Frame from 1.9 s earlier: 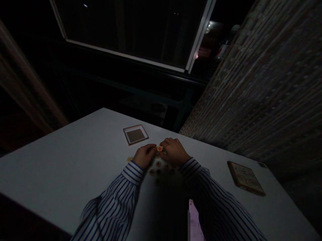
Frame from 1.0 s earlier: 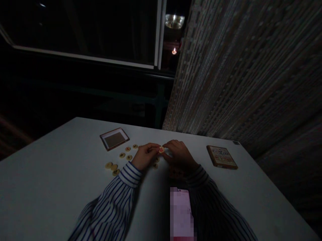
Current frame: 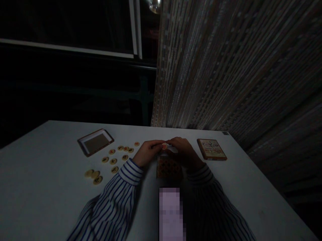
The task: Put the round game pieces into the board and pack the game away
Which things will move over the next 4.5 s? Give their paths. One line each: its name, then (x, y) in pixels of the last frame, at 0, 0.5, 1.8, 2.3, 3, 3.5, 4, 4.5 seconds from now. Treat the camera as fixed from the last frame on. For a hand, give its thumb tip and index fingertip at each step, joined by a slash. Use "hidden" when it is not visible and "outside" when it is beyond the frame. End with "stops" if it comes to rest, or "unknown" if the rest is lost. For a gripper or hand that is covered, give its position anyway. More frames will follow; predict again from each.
left hand: (164, 146)/(166, 142) (162, 144)/(163, 143) (158, 146)/(159, 145) (156, 151)/(158, 148) stops
right hand: (166, 150)/(165, 144) (163, 148)/(163, 145) (162, 152)/(162, 148) (163, 154)/(166, 155) (162, 156)/(164, 156) (163, 157)/(165, 157) stops

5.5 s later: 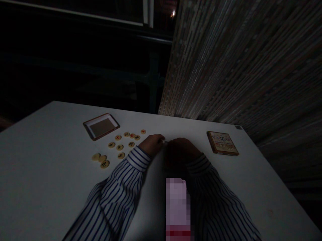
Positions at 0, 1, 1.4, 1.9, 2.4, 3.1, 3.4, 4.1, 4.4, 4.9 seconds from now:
left hand: (162, 142)/(166, 139) (161, 161)/(163, 153) (162, 167)/(165, 160) (163, 168)/(167, 162) (162, 168)/(167, 162) (159, 163)/(163, 156) (147, 140)/(149, 135) (140, 129)/(142, 127) (140, 131)/(142, 128) (138, 131)/(141, 128)
right hand: (171, 148)/(172, 149) (194, 164)/(190, 153) (191, 169)/(188, 158) (190, 170)/(186, 160) (190, 170)/(185, 160) (194, 165)/(193, 156) (189, 153)/(186, 147) (161, 130)/(160, 128) (153, 133)/(153, 130) (145, 135)/(144, 129)

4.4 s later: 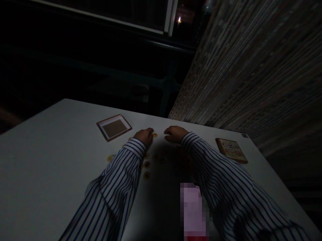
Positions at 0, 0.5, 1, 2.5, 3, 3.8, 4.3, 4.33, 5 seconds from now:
round wooden game piece with red character: (155, 135) (155, 135) (156, 135) (169, 135) (182, 138) (193, 142) stops
left hand: (152, 134)/(154, 131) (150, 135)/(153, 131) (150, 135)/(152, 131) (169, 134)/(168, 133) (183, 138)/(182, 136) (194, 143)/(193, 139) (192, 139)/(188, 136) (192, 139)/(188, 136) (192, 141)/(190, 139)
right hand: (166, 137)/(165, 134) (157, 138)/(156, 132) (156, 137)/(155, 133) (170, 138)/(170, 133) (182, 143)/(183, 138) (193, 147)/(193, 142) (192, 144)/(190, 138) stops

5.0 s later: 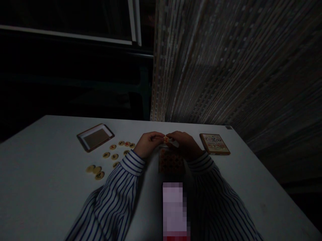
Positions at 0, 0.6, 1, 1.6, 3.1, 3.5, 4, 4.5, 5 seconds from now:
left hand: (166, 140)/(166, 137) (164, 142)/(165, 141) (160, 145)/(162, 144) (158, 148)/(161, 145) stops
right hand: (167, 144)/(166, 138) (167, 148)/(166, 142) (171, 150)/(171, 148) (171, 151)/(173, 151) (169, 153)/(171, 154) (169, 153)/(171, 154) (169, 154)/(171, 154) (170, 153)/(172, 152) (181, 148)/(179, 146)

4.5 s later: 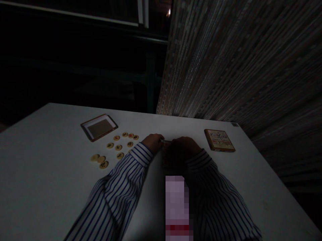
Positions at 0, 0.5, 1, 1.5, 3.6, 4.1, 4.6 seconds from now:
left hand: (162, 142)/(165, 139) (162, 143)/(165, 140) (162, 143)/(165, 141) (162, 143)/(165, 141) (116, 134)/(116, 135) (116, 138)/(116, 135) (117, 138)/(118, 135)
right hand: (174, 147)/(176, 146) (186, 142)/(183, 140) (186, 142)/(186, 143) (187, 142)/(186, 143) (162, 135)/(160, 133) (138, 137)/(139, 136) (131, 139)/(132, 138)

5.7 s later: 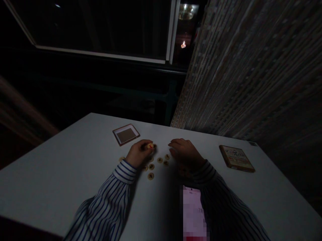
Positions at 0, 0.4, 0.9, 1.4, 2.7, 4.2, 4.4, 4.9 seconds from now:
round wooden game piece with red character: (150, 146) (166, 153) hidden hidden hidden hidden hidden hidden
left hand: (154, 148)/(153, 144) (170, 156)/(168, 151) (181, 156)/(181, 152) (180, 156)/(181, 153) (178, 158)/(178, 157) (179, 165)/(181, 161) stops
right hand: (171, 150)/(168, 146) (183, 153)/(180, 147) (191, 155)/(187, 150) (190, 157)/(187, 155) (195, 158)/(193, 153) (195, 160)/(196, 160) stops

